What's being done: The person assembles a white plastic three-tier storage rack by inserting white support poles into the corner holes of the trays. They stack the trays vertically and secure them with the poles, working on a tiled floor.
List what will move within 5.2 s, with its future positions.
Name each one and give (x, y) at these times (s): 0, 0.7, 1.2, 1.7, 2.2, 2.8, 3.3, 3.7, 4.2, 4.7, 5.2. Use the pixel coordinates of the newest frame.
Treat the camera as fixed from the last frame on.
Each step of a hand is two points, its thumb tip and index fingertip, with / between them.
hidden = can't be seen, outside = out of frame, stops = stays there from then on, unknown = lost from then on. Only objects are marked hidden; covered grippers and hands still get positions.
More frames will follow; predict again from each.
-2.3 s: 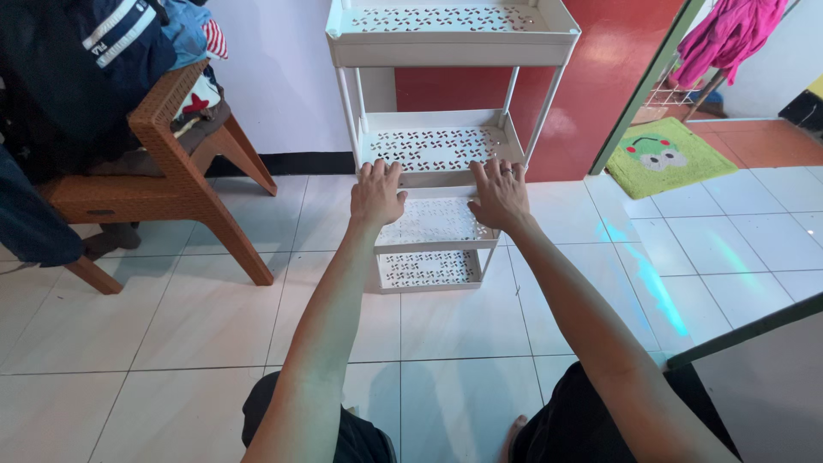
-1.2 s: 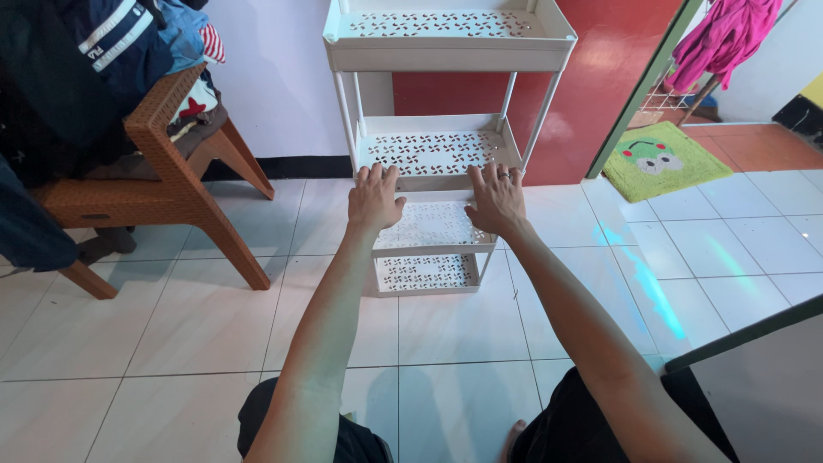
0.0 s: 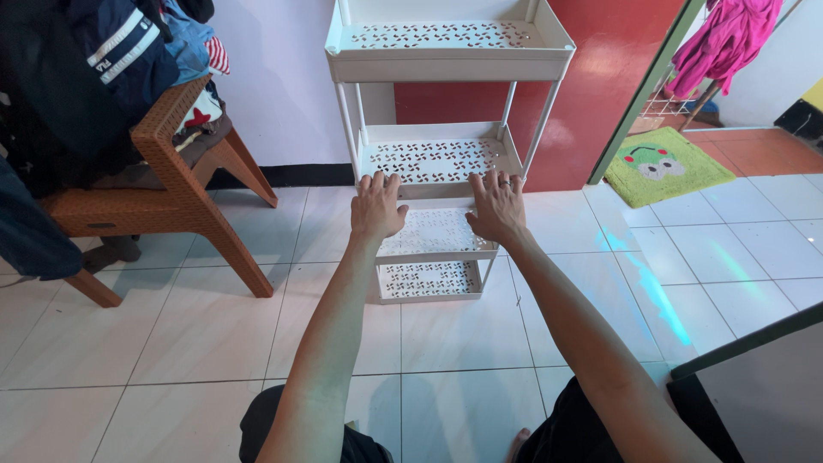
white tiered storage rack: (435, 202) (435, 202) (435, 202) (430, 208) (429, 207) (428, 207) (431, 209) (432, 210) (430, 207) (429, 209) (417, 210)
white perforated tray: (447, 37) (447, 37) (447, 37) (461, 39) (461, 38) (459, 37) (464, 35) (467, 38) (462, 37) (430, 43) (400, 40)
white support pole: (348, 129) (348, 129) (348, 129) (353, 142) (349, 139) (350, 139) (353, 138) (352, 136) (349, 133) (327, 129) (309, 122)
left hand: (404, 210)/(395, 183) (404, 210)/(395, 183) (345, 88)/(332, 87) (357, 94)/(361, 104) (350, 96)/(360, 103) (349, 94)/(358, 105) (353, 90)/(369, 105) (353, 85)/(361, 104) (356, 75)/(349, 92) (324, 67)/(310, 51) (484, 74)/(479, 43)
right hand: (469, 217)/(474, 178) (469, 217)/(475, 179) (459, 209)/(461, 179) (379, 98)/(344, 51) (335, 78)/(349, 65) (335, 75)/(351, 61) (334, 71)/(355, 57) (338, 66)/(354, 49) (377, 71)/(339, 45) (474, 71)/(527, 18) (501, 96)/(496, 109)

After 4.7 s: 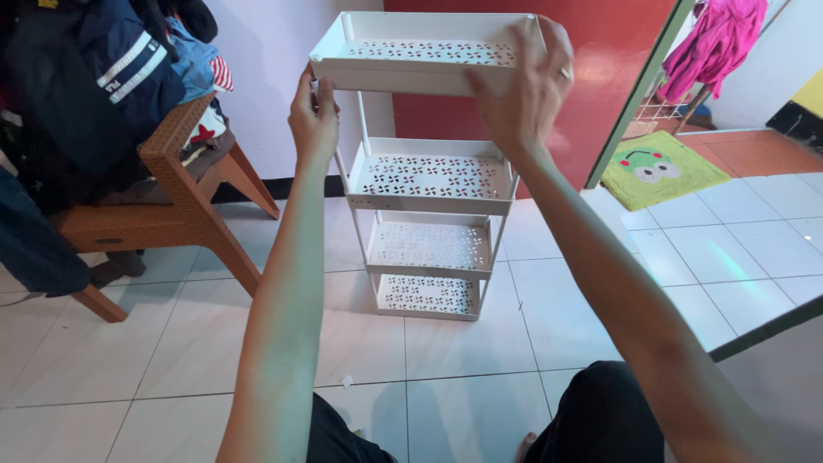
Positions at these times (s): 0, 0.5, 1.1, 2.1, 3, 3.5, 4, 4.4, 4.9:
white tiered storage rack: (430, 212) (418, 214) (430, 209) (429, 214) (422, 213) (423, 216) (422, 214) (412, 217) (413, 212)
white perforated tray: (427, 54) (399, 51) (405, 47) (402, 50) (414, 55) (420, 60) (413, 58) (403, 48) (400, 55)
white support pole: (331, 135) (314, 127) stops
left hand: (327, 77)/(313, 63) (479, 77)/(473, 48) (520, 72)/(509, 60) (520, 68)/(513, 53) (339, 58)/(299, 43) (310, 57)/(305, 73) (354, 74)/(300, 85) (454, 70)/(377, 70) (358, 63)/(370, 82)
right hand: (469, 76)/(517, 24) (495, 99)/(492, 112) (504, 99)/(493, 110) (503, 96)/(496, 118) (513, 95)/(521, 75) (527, 70)/(524, 81) (510, 74)/(518, 92) (454, 127)/(475, 102) (497, 82)/(480, 96)

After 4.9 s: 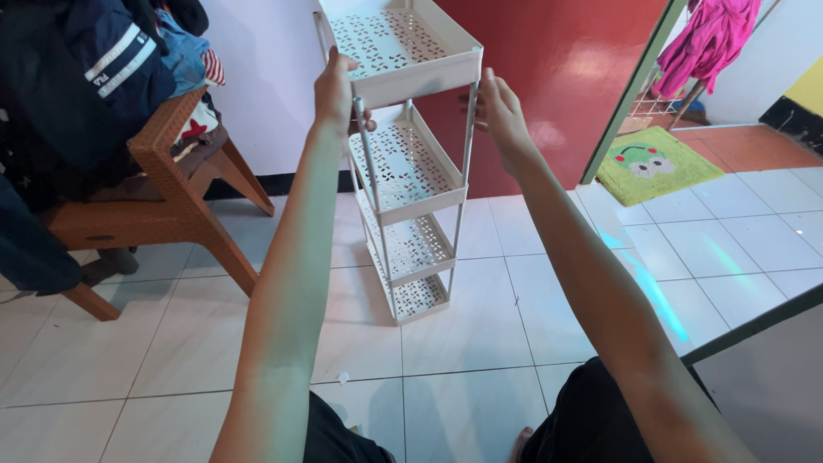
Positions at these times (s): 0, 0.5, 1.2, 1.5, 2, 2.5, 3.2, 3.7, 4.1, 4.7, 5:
white tiered storage rack: (406, 206) (409, 215) (418, 216) (418, 217) (416, 219) (418, 221) (407, 220) (405, 212) (401, 206) (409, 214) (414, 216)
white perforated tray: (392, 45) (409, 46) (416, 40) (417, 39) (414, 47) (411, 45) (385, 50) (390, 52) (384, 50) (407, 57) (406, 58)
white support pole: (346, 110) (346, 110) (346, 110) (346, 110) (346, 110) (346, 110) (346, 110) (346, 110) (346, 110) (346, 110) (504, 153)
left hand: (346, 53)/(360, 73) (363, 42)/(343, 31) (455, 64)/(444, 71) (452, 65)/(442, 74) (453, 83)/(443, 86) (472, 119)/(444, 69) (403, 134)/(371, 78) (380, 137)/(347, 86) (303, 118)/(273, 59) (298, 107)/(282, 66) (319, 99)/(297, 45)
right hand: (491, 73)/(474, 88) (466, 100)/(452, 117) (465, 88)/(447, 103) (463, 90)/(447, 109) (459, 125)/(444, 146) (448, 170)/(441, 175) (434, 166)/(436, 159) (458, 60)/(453, 34) (479, 75)/(476, 34) (497, 94)/(521, 79) (499, 98)/(517, 86)

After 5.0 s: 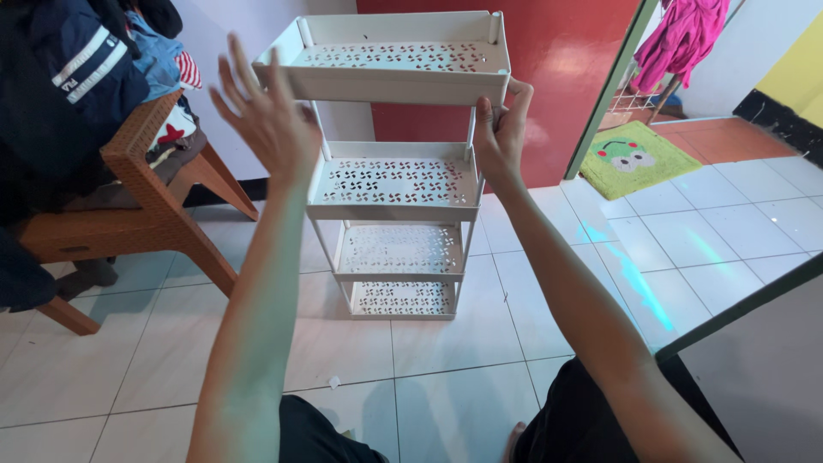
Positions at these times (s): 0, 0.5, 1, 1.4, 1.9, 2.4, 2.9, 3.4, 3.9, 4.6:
white tiered storage rack: (399, 216) (403, 218) (401, 222) (395, 236) (395, 236) (395, 236) (395, 236) (406, 232) (407, 237) (404, 243)
white perforated tray: (386, 59) (388, 63) (389, 46) (418, 84) (439, 111) (437, 134) (590, 132) (546, 214) (536, 287) (525, 298)
left hand: (300, 102)/(275, 48) (400, 98)/(425, 63) (401, 82)/(391, 45) (414, 133)/(409, 129) (352, 107)/(299, 66) (309, 129)/(300, 106) (468, 133)/(444, 104) (444, 204)/(421, 192) (447, 223)/(421, 198) (446, 223)/(420, 199)
right hand: (479, 98)/(497, 86) (484, 96)/(499, 79) (465, 97)/(482, 88) (607, 90)/(550, 79) (542, 144)/(539, 120) (561, 133)/(551, 107) (678, 168)/(651, 154) (585, 259)/(589, 270) (550, 314)/(557, 329) (531, 335)/(537, 338)

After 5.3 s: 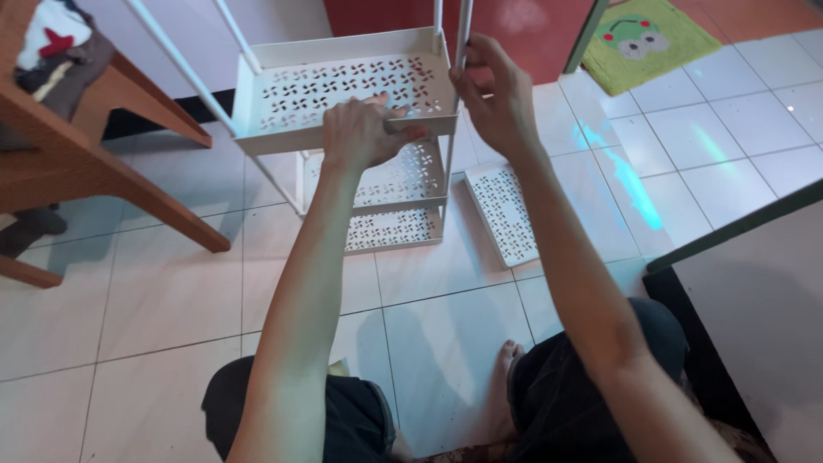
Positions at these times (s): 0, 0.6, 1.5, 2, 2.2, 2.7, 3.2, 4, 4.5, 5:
white tiered storage rack: (366, 161) (333, 162) (333, 162) (335, 163) (334, 163) (334, 163) (336, 166) (348, 160) stops
white support pole: (462, 45) (404, 43) (414, 58) (417, 56) (417, 55) (416, 54) (442, 11) (526, 11) outside (441, 3)
white support pole: (438, 18) (438, 18) (438, 18) (438, 18) (438, 18) (438, 18) (438, 18) (438, 18) (438, 18) (388, 43)
left hand: (429, 139)/(403, 115) (427, 137)/(414, 110) (426, 160)/(412, 139) (419, 157)/(406, 143) (420, 158)/(408, 143) (420, 158)/(409, 143) (421, 165)/(410, 149) (345, 180)/(370, 157) (331, 171)/(341, 157) (389, 174)/(393, 126)
right hand: (465, 72)/(470, 49) (402, 43)/(402, 60) (408, 69)/(416, 62) (414, 99)/(413, 86) (417, 94)/(404, 79) (408, 99)/(418, 89) outside (518, 11)/outside (393, 63)/(402, 35) (382, 71)/(408, 63)

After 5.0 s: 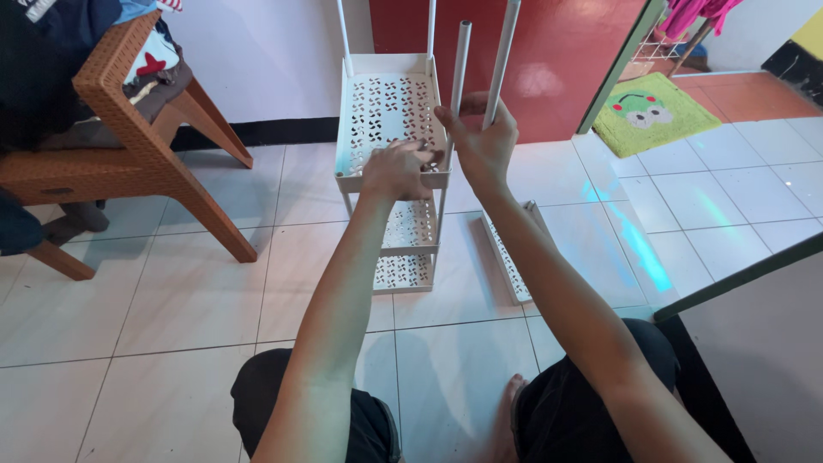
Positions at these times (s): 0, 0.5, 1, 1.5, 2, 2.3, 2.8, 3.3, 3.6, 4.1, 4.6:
white support pole: (502, 62) (498, 73) (491, 60) (483, 79) (498, 67) (495, 71) (495, 64) (504, 77) (490, 58) (490, 41) (503, 61)
white support pole: (458, 87) (459, 87) (473, 67) (478, 63) (466, 69) (464, 70) (467, 70) (466, 69) (463, 61) (455, 53) (457, 57)
left hand: (426, 199)/(433, 158) (429, 199)/(431, 162) (434, 188)/(435, 155) stops
right hand: (438, 110)/(460, 105) (448, 107)/(455, 105) (464, 84)/(473, 90) (472, 88)/(464, 92) (468, 82)/(460, 106) (470, 79)/(459, 96) (469, 72)/(453, 97) (476, 75)/(455, 91) (465, 72)/(451, 76) (469, 59)/(460, 76) (468, 65)/(450, 77)

